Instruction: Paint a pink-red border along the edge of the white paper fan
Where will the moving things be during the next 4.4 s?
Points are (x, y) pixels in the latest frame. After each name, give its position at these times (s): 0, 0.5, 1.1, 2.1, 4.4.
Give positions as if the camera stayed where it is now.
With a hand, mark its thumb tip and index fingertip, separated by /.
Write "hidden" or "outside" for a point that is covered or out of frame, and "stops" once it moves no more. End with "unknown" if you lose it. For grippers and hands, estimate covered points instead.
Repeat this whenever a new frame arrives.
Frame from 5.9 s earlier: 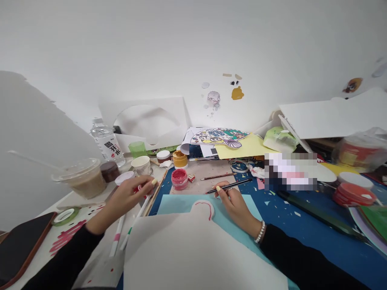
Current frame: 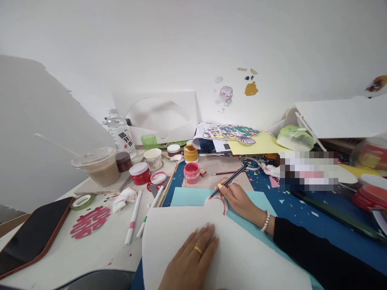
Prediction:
black paintbrush: (228, 181) (228, 181) (230, 181) (230, 180) (236, 178)
right hand: (221, 184)/(219, 193) (221, 183)/(219, 191) (222, 183)/(220, 191) (224, 183)/(223, 192) (227, 179)/(223, 185)

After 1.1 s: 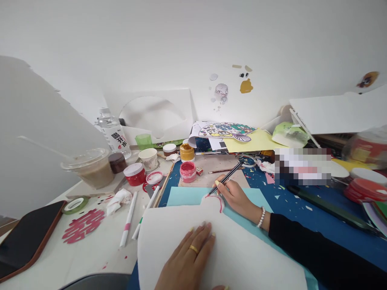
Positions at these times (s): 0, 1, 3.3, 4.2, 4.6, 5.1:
black paintbrush: (226, 179) (226, 178) (232, 176) (234, 174) (235, 174) (240, 181)
right hand: (218, 182)/(216, 190) (220, 181)/(219, 190) (223, 178)/(219, 183) (225, 177)/(221, 181) (225, 177)/(221, 180) (227, 180)/(223, 177)

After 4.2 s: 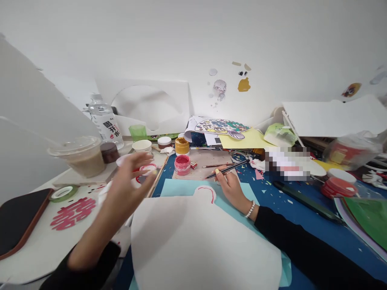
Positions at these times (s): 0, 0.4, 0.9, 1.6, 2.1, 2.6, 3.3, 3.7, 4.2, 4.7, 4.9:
black paintbrush: (227, 169) (228, 169) (232, 176) (228, 171) (219, 175) (218, 176) (218, 175) (218, 175) (231, 169) stops
open jar of pink-red paint: (183, 165) (184, 165) (190, 166) (192, 167) (194, 169) (195, 168) (195, 168) (195, 168) (188, 164) stops
left hand: (165, 171)/(155, 152) (190, 173)/(179, 152) (193, 171)/(188, 149) (194, 172)/(191, 152) (195, 172)/(196, 157) (193, 170)/(197, 157) (192, 170)/(196, 156) (193, 170)/(196, 157) (191, 170)/(184, 150) (186, 175)/(178, 153) (187, 205)/(186, 185)
right hand: (218, 172)/(214, 175) (218, 172)/(214, 174) (220, 175)/(216, 172) (220, 172)/(214, 169) (212, 176)/(205, 171) (212, 176)/(205, 171) (212, 176)/(204, 171) (212, 175)/(205, 170) (223, 169)/(217, 167) (223, 169)/(219, 168) (220, 170)/(219, 170)

